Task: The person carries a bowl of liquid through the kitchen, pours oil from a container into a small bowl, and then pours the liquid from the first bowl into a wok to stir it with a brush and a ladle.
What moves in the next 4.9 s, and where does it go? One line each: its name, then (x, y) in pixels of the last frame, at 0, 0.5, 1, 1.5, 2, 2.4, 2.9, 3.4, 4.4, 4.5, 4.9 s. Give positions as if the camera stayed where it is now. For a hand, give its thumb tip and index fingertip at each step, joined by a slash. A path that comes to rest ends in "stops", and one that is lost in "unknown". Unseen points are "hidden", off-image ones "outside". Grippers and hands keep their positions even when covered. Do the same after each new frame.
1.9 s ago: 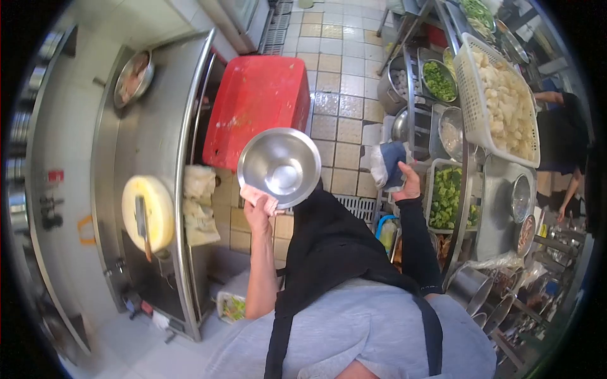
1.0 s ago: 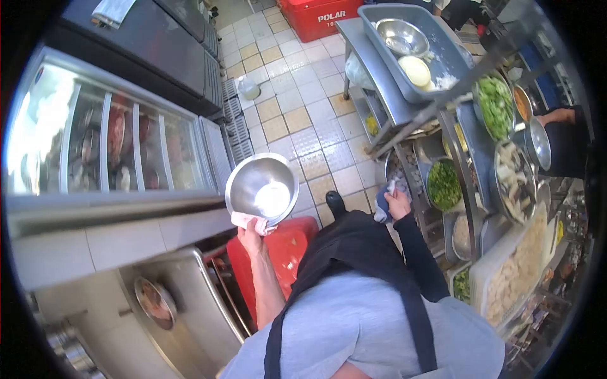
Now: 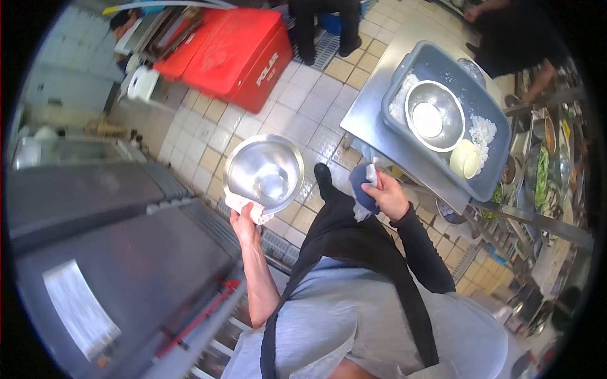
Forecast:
stainless steel bowl: (265, 173) (282, 72) (310, 20) outside outside outside (500, 19) (516, 26) (537, 27) (535, 24) hidden
pale pink folded cloth: (247, 207) (249, 81) (279, 13) outside outside outside (493, 5) (509, 13) (532, 20) (530, 17) hidden
red and blue pot-holder cloth: (363, 188) (353, 68) (350, 53) (381, 19) outside (455, 5) (501, 38) (536, 46) (552, 53) (550, 48) (544, 39)
left hand: (250, 203)/(243, 196) (254, 80)/(253, 75) (283, 12)/(287, 11) outside outside outside (494, 6)/(494, 8) (511, 14)/(510, 15) (534, 21)/(532, 21) (531, 18)/(530, 18) unknown
right hand: (363, 187)/(360, 173) (354, 61)/(357, 59) (351, 42)/(355, 42) (385, 8)/(389, 11) outside outside/(459, 1) (506, 36)/(506, 37) (538, 43)/(538, 45) unknown

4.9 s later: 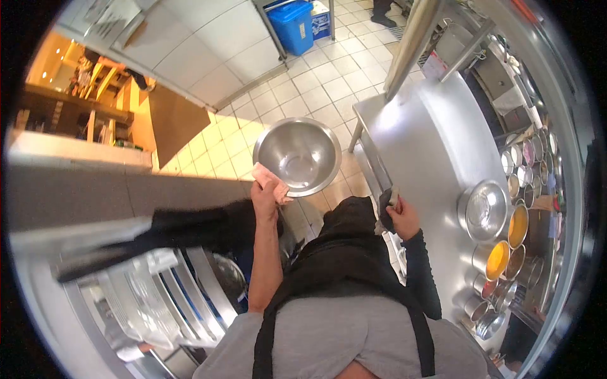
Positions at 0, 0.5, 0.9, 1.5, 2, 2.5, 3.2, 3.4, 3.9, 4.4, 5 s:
stainless steel bowl: (297, 156) (302, 48) (329, 16) (420, 17) (471, 50) (497, 84) (467, 124) (468, 132) (490, 115) stops
pale pink folded cloth: (271, 182) (276, 62) (303, 17) (401, 5) (461, 34) (492, 68) (466, 112) (461, 118) (478, 107) (518, 93) (527, 93)
red and blue pot-holder cloth: (387, 208) (353, 73) (373, 51) (419, 45) (465, 68) (474, 94) (484, 136) stops
left hand: (273, 181)/(271, 174) (280, 62)/(279, 60) (306, 19)/(308, 18) (404, 5)/(406, 6) (464, 35)/(465, 37) (495, 69)/(495, 71) (467, 114)/(466, 114) (464, 119)/(462, 119) (479, 107)/(478, 110) (520, 88)/(518, 94) (524, 93)/(530, 93)
right hand: (388, 207)/(393, 206) (354, 68)/(362, 70) (373, 41)/(380, 45) (424, 36)/(426, 41) (472, 60)/(473, 65) (502, 128)/(507, 137) (472, 99)/(471, 100) (470, 105)/(469, 106) (466, 103)/(464, 105) (463, 98)/(461, 98) (462, 100)/(460, 101)

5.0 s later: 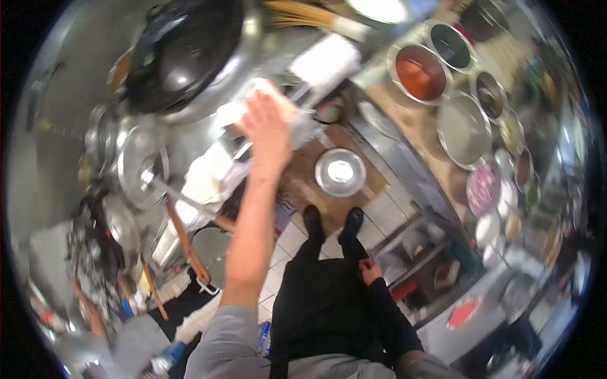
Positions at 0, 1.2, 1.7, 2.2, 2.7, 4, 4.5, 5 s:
red and blue pot-holder cloth: (463, 314) (332, 123) (321, 52) (326, 60) stops
bamboo wok brush: (321, 19) (321, 19) (321, 19) (321, 19) (304, 18) hidden hidden hidden
large aluminium lid with brass knob: (381, 121) (381, 121) (381, 121) (381, 121) (381, 121) (390, 126) (457, 176) (465, 194)
left hand: (276, 123)/(263, 95) (278, 125)/(264, 98) (280, 127)/(261, 96) (280, 126)/(260, 95) (281, 126)/(260, 95) (343, 220)/(340, 213) (346, 214)/(342, 208) (346, 214)/(343, 208)
right hand: (361, 265)/(360, 264) (358, 117)/(353, 100) (332, 73)/(309, 59) (349, 40)/(371, 24) (325, 39)/(344, 30) (395, 111)/(405, 105) (467, 181)/(476, 180) (469, 196)/(476, 196)

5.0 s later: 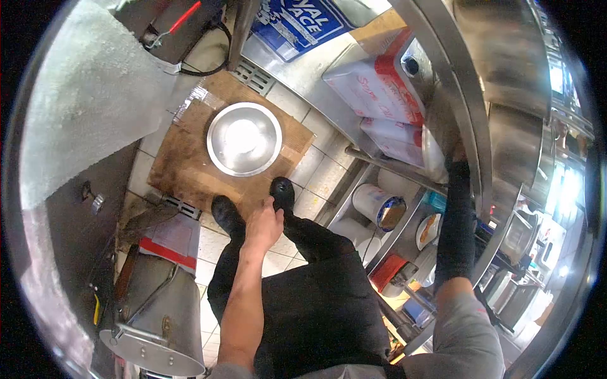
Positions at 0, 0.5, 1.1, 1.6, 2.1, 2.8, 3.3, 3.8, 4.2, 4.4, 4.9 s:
large aluminium lid with brass knob: (442, 133) (385, 350) (534, 28) stops
red and white square oil tin: (381, 83) (381, 83) (381, 83) (381, 83) (356, 89) (355, 92) (351, 94) (358, 104) (339, 200) (310, 269) (271, 258)
left hand: (279, 211)/(270, 200) (279, 299)/(266, 285) (254, 305)/(237, 300) (236, 298)/(226, 297) (240, 295)/(231, 293) (242, 300)/(234, 299) (244, 302)/(236, 300) (245, 305)/(236, 303) (243, 297)/(233, 294) (242, 268)/(245, 267) (236, 286)/(249, 274)
right hand: (454, 136)/(458, 134) outside/(496, 378) unknown

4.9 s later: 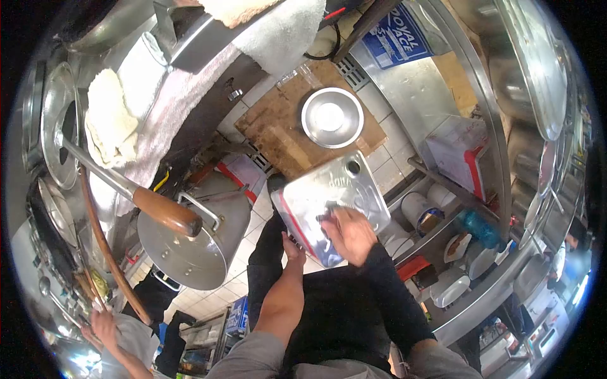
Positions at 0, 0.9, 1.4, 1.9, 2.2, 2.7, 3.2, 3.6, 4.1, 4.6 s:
red and white square oil tin: (330, 207) (320, 191) (322, 189) (322, 190) (321, 188) (321, 190) (315, 195) (316, 193) (320, 192) (321, 198)
left hand: (282, 232)/(296, 228) (292, 237)/(311, 238) (293, 237)/(310, 236) (296, 239)/(312, 237) (297, 237)/(311, 236) (297, 243)/(303, 238) (291, 244)/(304, 242) (291, 244)/(304, 240) (294, 244)/(305, 243) (297, 255)/(306, 252)
right hand: (329, 223)/(337, 219) (320, 162)/(325, 163) (321, 155)/(325, 156) (320, 151)/(325, 151) (323, 146)/(329, 147) (324, 145)/(329, 146) (319, 149)/(325, 148) (318, 147)/(325, 145) (321, 145)/(330, 143) (321, 147)/(331, 145)

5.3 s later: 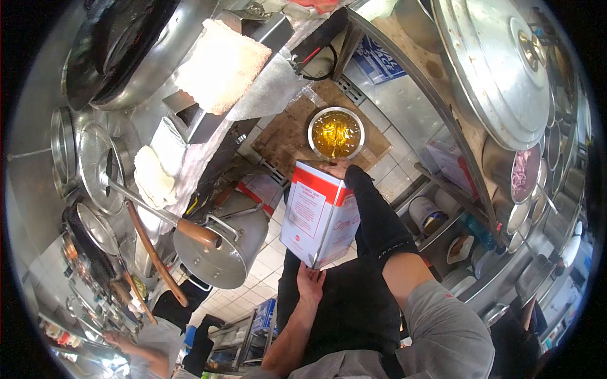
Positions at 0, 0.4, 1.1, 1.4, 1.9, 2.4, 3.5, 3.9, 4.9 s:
right hand: (318, 167)/(330, 161) (318, 170)/(332, 164) (318, 174)/(330, 169) (319, 176)/(330, 171) (321, 176)/(330, 174) (322, 174)/(332, 172) (323, 172)/(332, 170) (323, 172)/(332, 169) (323, 178)/(333, 177)

